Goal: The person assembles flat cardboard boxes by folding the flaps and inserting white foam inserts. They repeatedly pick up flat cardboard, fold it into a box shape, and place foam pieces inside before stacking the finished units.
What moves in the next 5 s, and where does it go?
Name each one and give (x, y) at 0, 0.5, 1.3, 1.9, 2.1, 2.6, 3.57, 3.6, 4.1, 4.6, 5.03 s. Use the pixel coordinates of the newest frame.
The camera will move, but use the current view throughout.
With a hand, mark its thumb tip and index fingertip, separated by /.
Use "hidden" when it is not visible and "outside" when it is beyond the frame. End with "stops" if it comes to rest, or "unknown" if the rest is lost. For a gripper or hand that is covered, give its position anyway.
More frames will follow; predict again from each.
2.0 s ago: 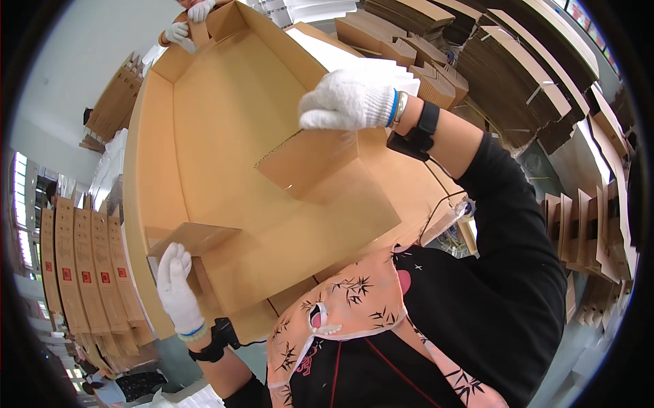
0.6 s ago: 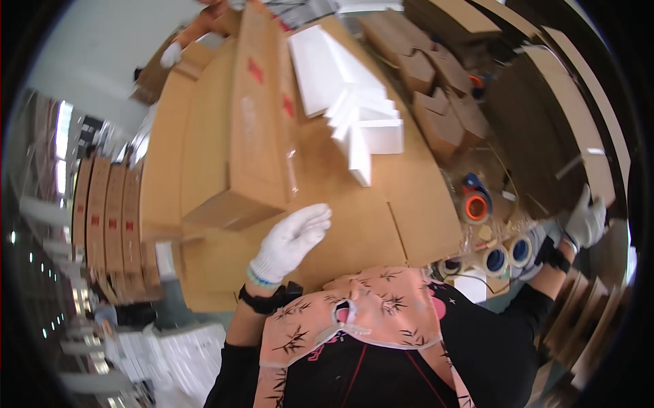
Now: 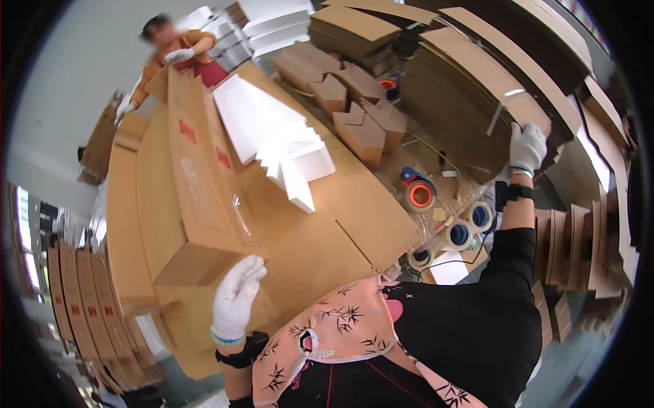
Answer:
flat rectangular cardboard insert: (485, 73) (491, 75) (494, 73) (506, 72) (516, 78) (515, 85) (527, 52) (536, 58) (408, 21) (111, 242) (167, 280)
thin white strip: (502, 105) (502, 105) (504, 86) (512, 96) (515, 88) hidden hidden hidden hidden hidden hidden
left hand: (253, 283)/(252, 260) (404, 195)/(405, 179) (502, 142)/(497, 145) (500, 129)/(492, 122) (498, 138)/(486, 121) (496, 133)/(488, 127) (513, 129)/(508, 110) (514, 132)/(510, 111) (321, 297)/(287, 187) (126, 354)/(118, 338) (128, 318)/(113, 302)
right hand: (517, 123)/(526, 131) (538, 117)/(544, 116) (535, 105)/(544, 114) (535, 114)/(544, 118) (518, 104)/(525, 108) (530, 115)/(543, 115) (568, 106)/(567, 88) (573, 111)/(569, 89) (568, 57)/(566, 15) (116, 219)/(111, 203) (176, 252)/(182, 241)

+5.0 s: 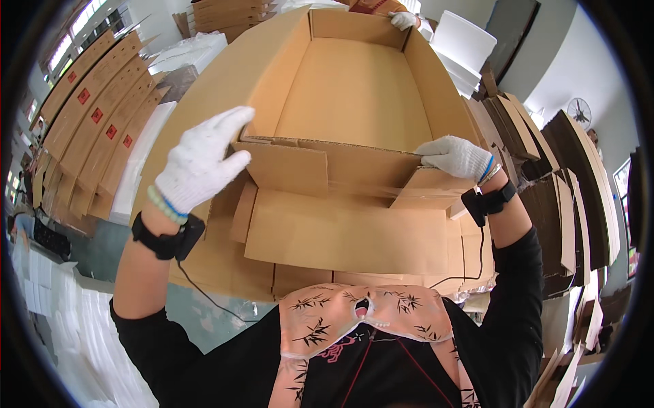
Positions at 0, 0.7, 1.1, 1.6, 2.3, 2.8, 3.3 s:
large open cardboard box: (342, 128) (381, 134) (394, 141) (386, 123) (349, 130) (333, 135) (333, 135)
small white foam inserts: hidden hidden hidden (470, 185) (459, 197) (422, 54) (358, 102)
left hand: (239, 156)/(240, 118) (277, 169)/(289, 128) (328, 172)/(333, 123) (328, 194)/(326, 137) (287, 190)/(301, 155) (275, 107)/(282, 86) (252, 235)/(270, 190)
right hand: (424, 158)/(417, 155) (407, 153)/(416, 154) (463, 256)/(477, 241) (451, 176)/(462, 169) (472, 181)/(480, 179) (451, 69)/(446, 46) (380, 116)/(359, 100)

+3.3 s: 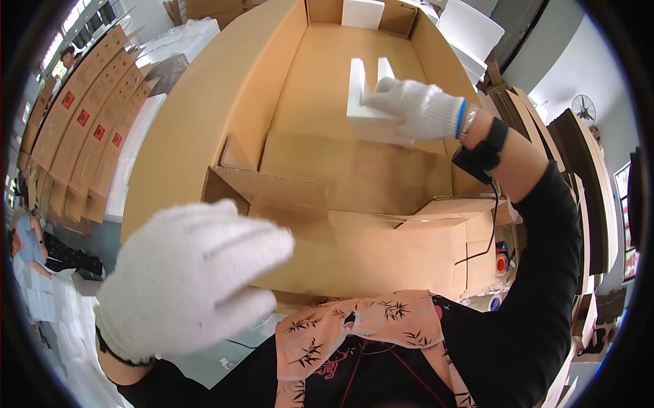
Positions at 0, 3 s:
large open cardboard box: (332, 138) (401, 142)
left hand: (250, 295)/(269, 246) (343, 275)/(353, 246)
right hand: (398, 123)/(375, 101) (436, 343)/(431, 348)

